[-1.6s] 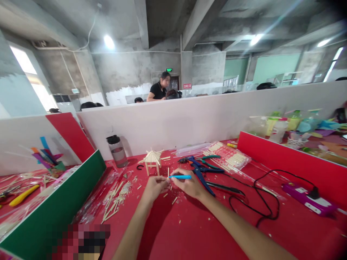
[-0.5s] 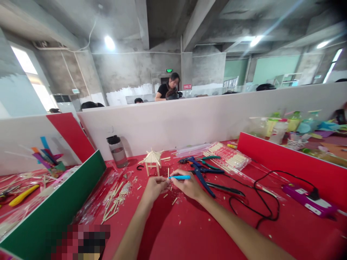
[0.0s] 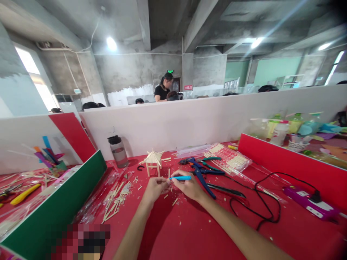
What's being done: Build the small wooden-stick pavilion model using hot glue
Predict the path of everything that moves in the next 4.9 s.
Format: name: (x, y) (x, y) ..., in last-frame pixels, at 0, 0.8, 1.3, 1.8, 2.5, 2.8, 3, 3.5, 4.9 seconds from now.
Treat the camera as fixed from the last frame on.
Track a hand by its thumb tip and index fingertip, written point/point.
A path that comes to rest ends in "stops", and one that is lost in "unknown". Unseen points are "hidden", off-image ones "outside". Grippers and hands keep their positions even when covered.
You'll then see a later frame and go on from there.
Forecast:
blue pen: (182, 178) (182, 178) (183, 176) (187, 184) (186, 183) (186, 180) (186, 180) (188, 173) (182, 173)
right hand: (159, 177)/(157, 178) (158, 177)/(156, 178) (160, 175)/(159, 176) (168, 183)/(165, 180) (164, 183)/(162, 179) (159, 181)/(162, 177) (158, 182)/(161, 178) (163, 169)/(159, 169) (160, 172)/(157, 176)

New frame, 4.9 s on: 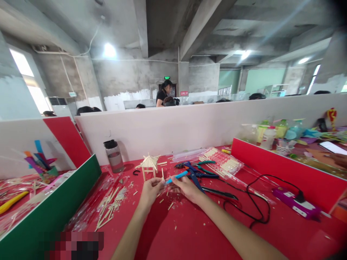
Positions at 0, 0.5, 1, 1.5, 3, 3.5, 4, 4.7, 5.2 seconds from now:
blue pen: (177, 177) (178, 174) (177, 179) (177, 178) (175, 189) stops
blue-handled cutters: (195, 176) (195, 176) (195, 176) (195, 176) (195, 176) (195, 176) (194, 175) (193, 173) (186, 166)
wooden stick: (163, 175) (163, 176) (163, 176) (163, 177) (169, 184) (168, 184) (167, 183) (165, 180) (163, 179)
left hand: (151, 179)/(149, 181) (151, 180)/(149, 183) (151, 180)/(148, 182) (152, 180)/(149, 183) (157, 189)/(153, 193) (156, 189)/(153, 193) unknown
right hand: (156, 176)/(153, 180) (160, 179)/(163, 182) (159, 182)/(163, 183) (159, 183)/(163, 184) (154, 180)/(151, 179) (153, 180)/(151, 179) (171, 172)/(173, 164) (182, 176)/(183, 170) (172, 167)/(169, 166)

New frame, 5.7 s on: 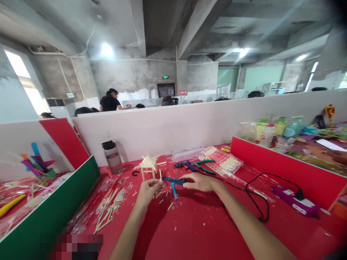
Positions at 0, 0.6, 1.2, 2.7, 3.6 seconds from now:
short wooden stick piece: hidden hidden hidden (160, 187) (165, 199)
left hand: (149, 180)/(147, 182) (154, 184)/(150, 189) (153, 187)/(149, 191) (151, 186)/(146, 192) (139, 188)/(140, 189)
right hand: (168, 184)/(162, 180) (168, 186)/(163, 184) (168, 189)/(163, 188) (168, 186)/(164, 184) (167, 176)/(164, 176)

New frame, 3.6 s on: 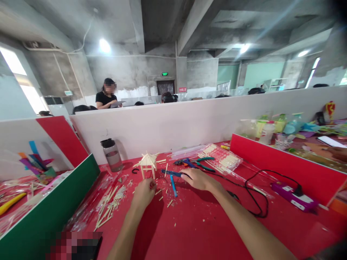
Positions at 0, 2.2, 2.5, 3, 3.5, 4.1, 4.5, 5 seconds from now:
blue-handled cutters: (177, 174) (176, 175) (176, 177) (172, 181) (171, 183) stops
wooden stick: (166, 170) (165, 172) (165, 173) (161, 177) stops
left hand: (138, 185)/(139, 186) (143, 200)/(150, 198) (144, 186)/(145, 186) (147, 185)/(150, 177) stops
right hand: (167, 174)/(163, 174) (165, 175)/(163, 175) (165, 176)/(163, 177) (162, 180)/(160, 180) (160, 181)/(163, 184) stops

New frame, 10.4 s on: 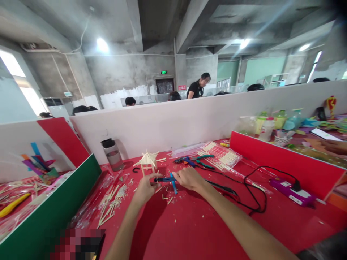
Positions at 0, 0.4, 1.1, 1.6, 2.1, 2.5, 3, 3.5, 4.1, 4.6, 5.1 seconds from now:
blue-handled cutters: (169, 179) (188, 166) (192, 170) stops
wooden stick: (158, 176) hidden hidden hidden hidden hidden (167, 179) stops
short wooden stick piece: (165, 199) (165, 199) (165, 199) (165, 199) (165, 199) (165, 199) (165, 199) hidden hidden hidden (166, 190)
left hand: (145, 183)/(146, 175) (143, 186)/(147, 184) (146, 193)/(149, 192) (140, 191)/(146, 193) (135, 197)/(145, 198) (135, 200)/(142, 201) (139, 192)/(142, 192) (146, 197)/(153, 196) (149, 190)/(156, 192) (145, 194)/(155, 193) (150, 186)/(153, 185)
right hand: (158, 172)/(166, 178) (172, 169)/(179, 166) (176, 175)/(182, 165) (166, 167)/(166, 165) (148, 198)/(147, 195) (147, 197)/(145, 196) (153, 181)/(151, 176) (155, 178)/(154, 173) (155, 180)/(154, 175) stops

